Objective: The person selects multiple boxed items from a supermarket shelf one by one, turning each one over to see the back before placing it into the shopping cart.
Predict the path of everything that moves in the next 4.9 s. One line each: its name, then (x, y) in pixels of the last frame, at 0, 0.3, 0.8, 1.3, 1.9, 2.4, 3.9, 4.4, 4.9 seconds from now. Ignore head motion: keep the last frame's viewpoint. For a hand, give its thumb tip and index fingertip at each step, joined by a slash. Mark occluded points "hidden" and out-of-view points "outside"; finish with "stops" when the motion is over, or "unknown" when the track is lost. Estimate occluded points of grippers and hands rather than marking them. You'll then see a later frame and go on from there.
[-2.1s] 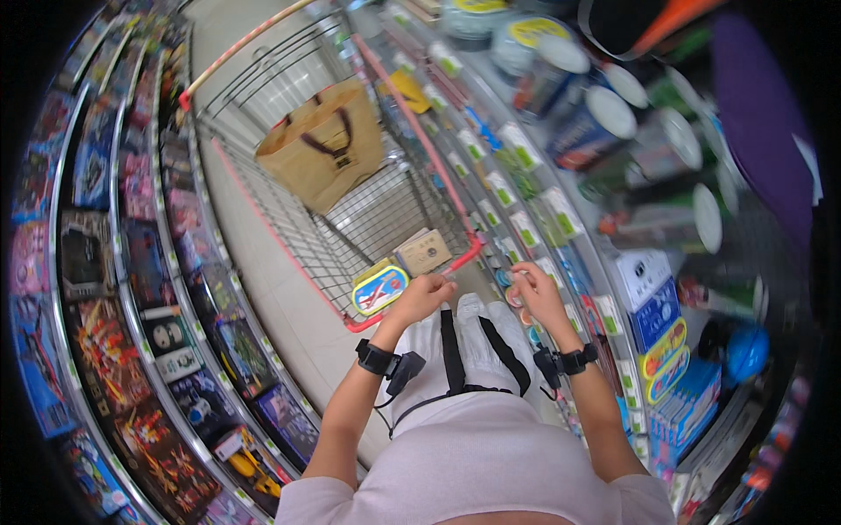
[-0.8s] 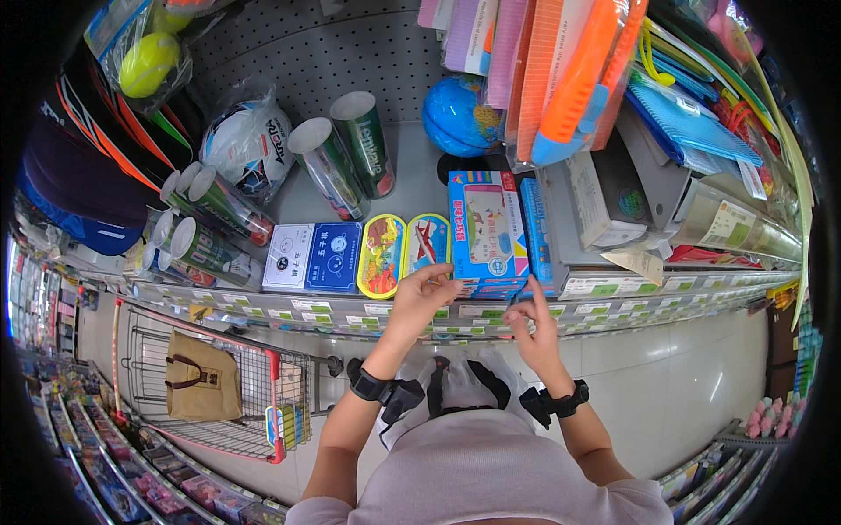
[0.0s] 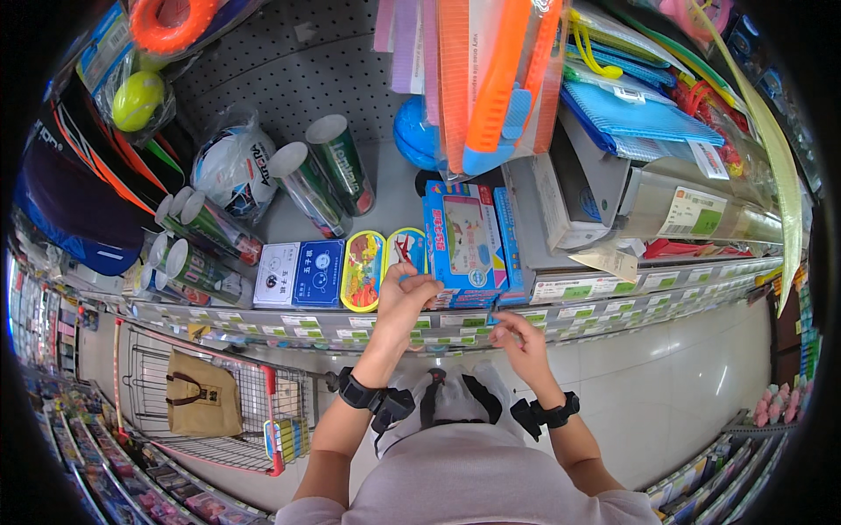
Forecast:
blue tangram puzzle box with white cartoon picture: (469, 238) (461, 267) (435, 279) (377, 363) (352, 369) (334, 368) (290, 389) (282, 388) (244, 375)
left hand: (437, 285)/(417, 271) (420, 311)/(402, 294) (405, 352)/(391, 327) (298, 353)/(320, 346) (295, 398)/(296, 384) (295, 407)/(296, 394) (269, 450)/(256, 438) (259, 432)/(264, 423) (243, 436)/(249, 432)
right hand: (499, 331)/(497, 311) (500, 322)/(489, 318) (479, 333)/(473, 326) (443, 357)/(433, 351) (401, 343)/(395, 339) (371, 328)/(367, 321) (317, 337)/(306, 325) (283, 345)/(286, 347) (237, 363)/(238, 355)

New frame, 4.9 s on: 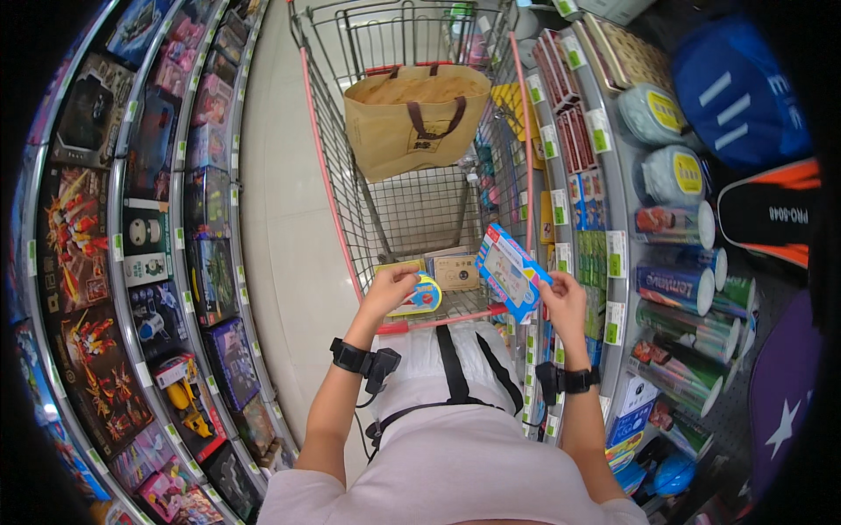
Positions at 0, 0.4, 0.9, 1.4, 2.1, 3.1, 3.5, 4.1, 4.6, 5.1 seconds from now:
blue tangram puzzle box with white cartoon picture: (513, 273) (467, 271) stops
blue tangram puzzle box showing colorful pieces: (615, 490) (615, 490) (615, 490) (615, 490) (615, 490) (615, 490) (604, 490) (592, 486) (578, 490) (565, 471)
left hand: (417, 278)/(419, 273) (411, 268)/(411, 262) (408, 276)/(410, 273) (470, 298)/(457, 315) (589, 450)/(588, 445) (598, 483)/(598, 472) (581, 488)/(580, 483) (596, 473)/(590, 465) (590, 463)/(589, 456) (533, 455)/(547, 439)
right hand: (541, 285)/(545, 277) (485, 258)/(489, 252) (489, 268)/(488, 268) (529, 320)/(522, 314) (573, 485)/(579, 477) (565, 505)/(579, 501) (570, 508)/(568, 501) (568, 510)/(569, 504) (568, 505)/(566, 500) (581, 481)/(578, 471)

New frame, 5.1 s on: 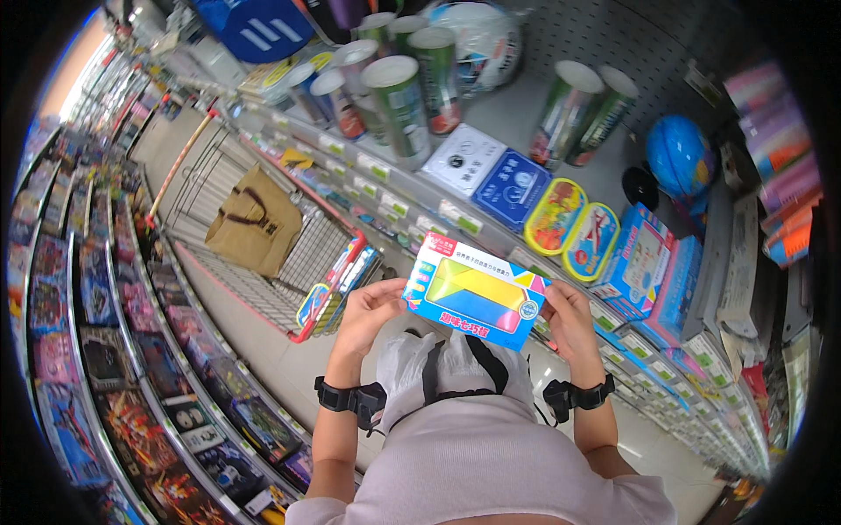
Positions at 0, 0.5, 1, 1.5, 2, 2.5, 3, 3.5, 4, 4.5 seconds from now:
blue tangram puzzle box showing colorful pieces: (474, 291) (371, 322) (334, 333) (321, 328) (324, 316) (330, 319) (338, 331) (338, 319) (359, 322) (330, 296)
left hand: (402, 305)/(408, 283) (300, 344)/(296, 337) (269, 377)/(265, 369) (264, 362)/(255, 354) (277, 350)/(284, 334) (278, 348)/(288, 331) (287, 345)/(304, 346) (293, 346)/(308, 369) (305, 342)/(322, 348) (288, 328)/(296, 317)
right hand: (551, 289)/(540, 285) (449, 298)/(440, 271) (409, 290)/(395, 266) (380, 288)/(367, 258) (360, 286)/(361, 267) (367, 288)/(364, 271) (351, 317)/(351, 291) (359, 297)/(363, 285) (368, 301)/(372, 276) (330, 252)/(332, 246)

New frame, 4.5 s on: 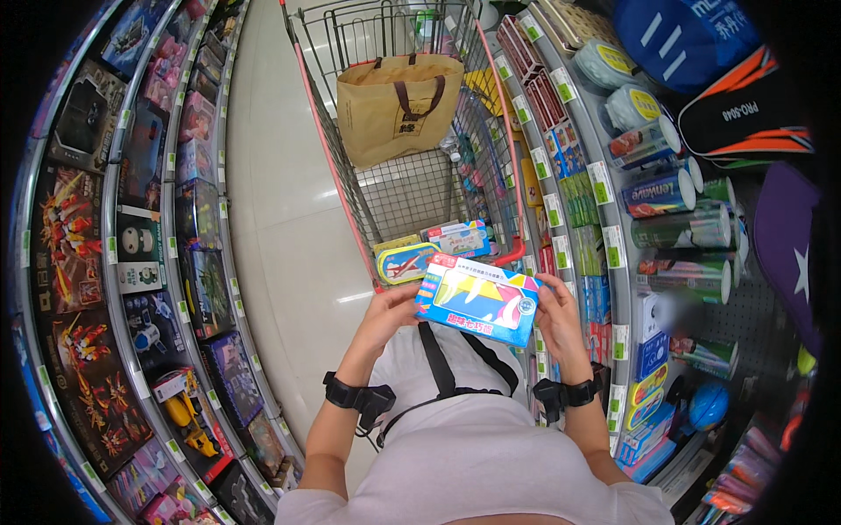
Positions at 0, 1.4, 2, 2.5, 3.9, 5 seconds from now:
blue tangram puzzle box showing colorful pieces: (477, 299) (460, 244) stops
left hand: (416, 303)/(423, 291) (433, 254)/(434, 252) (443, 257)/(443, 256) (477, 301)/(477, 290) (619, 435)/(626, 419) (614, 431)/(613, 417)
right hand: (543, 287)/(537, 274) (479, 214)/(475, 211) (478, 233)/(475, 226) (544, 330)/(545, 329) (601, 458)/(613, 453) (606, 467)/(605, 462)

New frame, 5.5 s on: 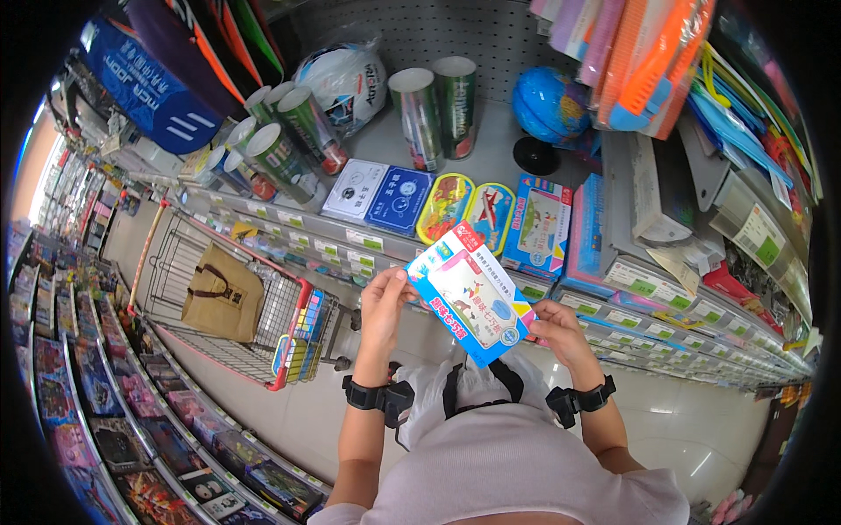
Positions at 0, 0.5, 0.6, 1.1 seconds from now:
blue tangram puzzle box with white cartoon picture: (470, 294) (407, 301) (398, 304) (381, 314)
left hand: (400, 272)/(411, 270) (344, 313)/(350, 310) (339, 318)/(344, 313) (333, 343)/(324, 322)
right hand: (532, 323)/(528, 317) (485, 295)/(479, 287) (478, 293)/(472, 285) (462, 293)/(456, 273)

